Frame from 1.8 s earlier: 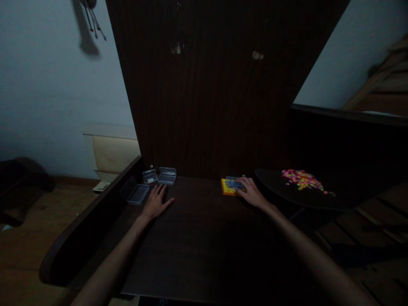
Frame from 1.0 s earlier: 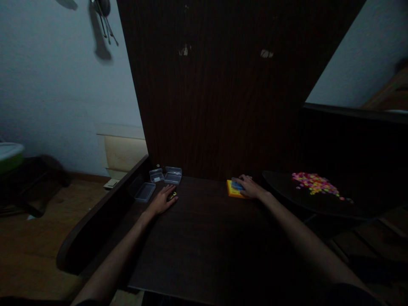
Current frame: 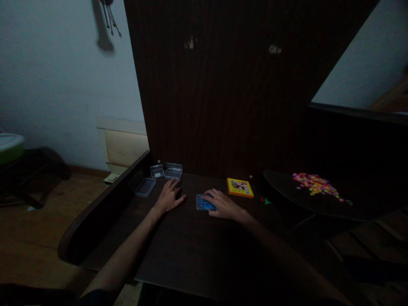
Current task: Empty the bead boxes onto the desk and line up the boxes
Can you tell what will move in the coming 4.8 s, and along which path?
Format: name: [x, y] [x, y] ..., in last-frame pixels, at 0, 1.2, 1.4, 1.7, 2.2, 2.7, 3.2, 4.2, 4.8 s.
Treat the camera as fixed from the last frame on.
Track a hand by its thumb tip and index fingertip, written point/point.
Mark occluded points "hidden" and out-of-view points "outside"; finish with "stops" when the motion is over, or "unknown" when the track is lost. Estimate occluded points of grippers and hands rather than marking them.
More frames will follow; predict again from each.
clear plastic hinged box: [206, 203] [197, 212] [195, 209] [194, 209] [194, 208] [193, 208] [193, 208] [191, 206] [195, 205]
blue beads: [207, 204] [195, 213] [194, 211] [193, 210] [193, 210] [192, 210] [194, 208] [191, 207] [196, 208]
left hand: [185, 196]/[183, 191] [197, 220]/[197, 200] [197, 219]/[196, 200] [197, 217]/[195, 199] [197, 215]/[194, 200] [196, 214]/[193, 203] [193, 214]/[192, 205] [194, 213]/[191, 204] [192, 213]/[186, 189]
right hand: [209, 212]/[200, 199] [201, 222]/[196, 210] [200, 220]/[195, 209] [200, 216]/[194, 208] [200, 215]/[194, 206] [199, 215]/[194, 206] [194, 214]/[189, 207] [192, 214]/[180, 206] [199, 188]/[196, 183]

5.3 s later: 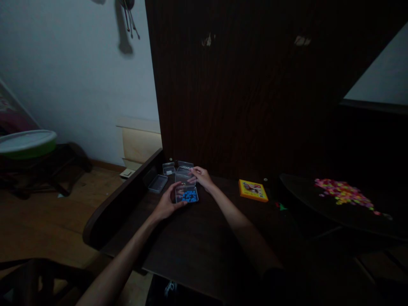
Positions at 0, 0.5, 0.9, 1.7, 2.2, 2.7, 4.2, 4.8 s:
clear plastic hinged box: [186, 190] [168, 180] [175, 182] [179, 183] [180, 173] [190, 176] [204, 176] [201, 171]
blue beads: [189, 196] [170, 181] hidden hidden [179, 189] hidden hidden hidden
left hand: [187, 203]/[183, 184] [170, 187]/[167, 174] [172, 190]/[176, 178] [169, 194]/[181, 186] [173, 185]/[175, 171] [186, 187]/[190, 172] [187, 194]/[184, 181] [190, 189]/[184, 179]
right hand: [190, 168]/[189, 171] [187, 175]/[182, 178] [179, 185]/[176, 179] [186, 181]/[180, 180] [192, 184]/[187, 177] [191, 191]/[188, 184] [205, 189]/[199, 186] [199, 182]/[194, 179]

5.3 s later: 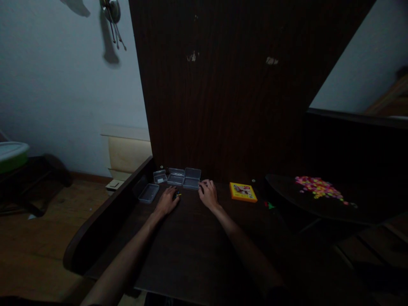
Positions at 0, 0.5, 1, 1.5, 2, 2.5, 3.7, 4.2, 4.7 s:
yellow hinged box: [243, 192] [242, 191] [242, 192] [238, 195] [236, 196] [237, 195] [208, 186] [187, 179] [175, 178]
green beads: hidden hidden hidden hidden [234, 202] [234, 202] [196, 200] hidden hidden
left hand: [179, 196]/[179, 191] [181, 195]/[182, 194] [181, 197]/[183, 192] [180, 195]/[182, 193] [181, 195]/[183, 194] [182, 194]/[183, 188] [206, 208]/[190, 186] unknown
right hand: [200, 188]/[197, 185] [240, 191]/[238, 188] [240, 201]/[241, 189] [240, 205]/[238, 190] [242, 190]/[240, 191] [245, 194]/[244, 191] [212, 191]/[212, 187] [188, 192]/[186, 189] [178, 190]/[175, 188]

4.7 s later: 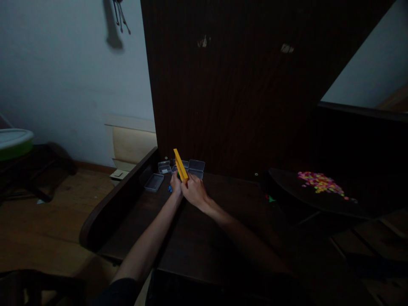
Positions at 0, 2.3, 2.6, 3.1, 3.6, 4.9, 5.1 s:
yellow hinged box: [181, 167] [193, 172] [193, 172] [191, 174] [213, 171] [225, 184] [224, 184]
right hand: [183, 180]/[180, 178] [199, 182]/[196, 187] [199, 183]/[195, 183] [198, 185]/[193, 182] [217, 181]/[220, 191] [230, 187]/[237, 191] [230, 188]/[236, 190]

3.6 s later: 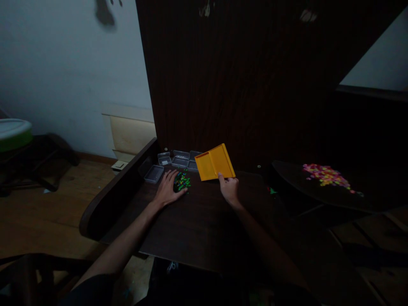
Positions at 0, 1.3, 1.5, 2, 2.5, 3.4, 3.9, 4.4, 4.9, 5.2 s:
yellow hinged box: [214, 163] [227, 176] [226, 176] [224, 176] [222, 175] [221, 172] [220, 171] [218, 168] stops
left hand: [186, 189]/[180, 173] [190, 183]/[189, 172] [190, 183]/[190, 172] [189, 182]/[189, 173] [189, 182]/[187, 174] [188, 183]/[188, 174] [190, 187]/[192, 176] [188, 184]/[189, 174] stops
right hand: [218, 173]/[221, 184] [231, 179]/[238, 183] [232, 180]/[237, 182] [232, 178]/[235, 182] [232, 178]/[231, 179] [229, 172]/[228, 168] [226, 169]/[227, 166] [223, 166]/[224, 168] [226, 171]/[230, 169] [223, 182]/[226, 176]

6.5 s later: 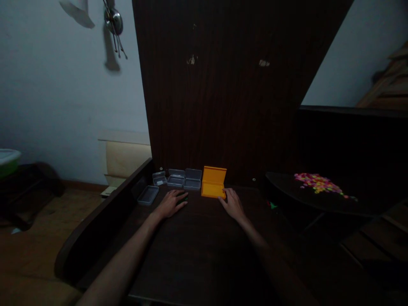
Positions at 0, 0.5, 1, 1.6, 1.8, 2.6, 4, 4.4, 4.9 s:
left hand: [187, 203]/[189, 195] [182, 207]/[180, 187] [172, 189]/[169, 179] [187, 205]/[189, 193] [187, 203]/[190, 196] [186, 203]/[190, 197] [187, 198]/[184, 192] [185, 197]/[184, 193] [186, 203]/[182, 192]

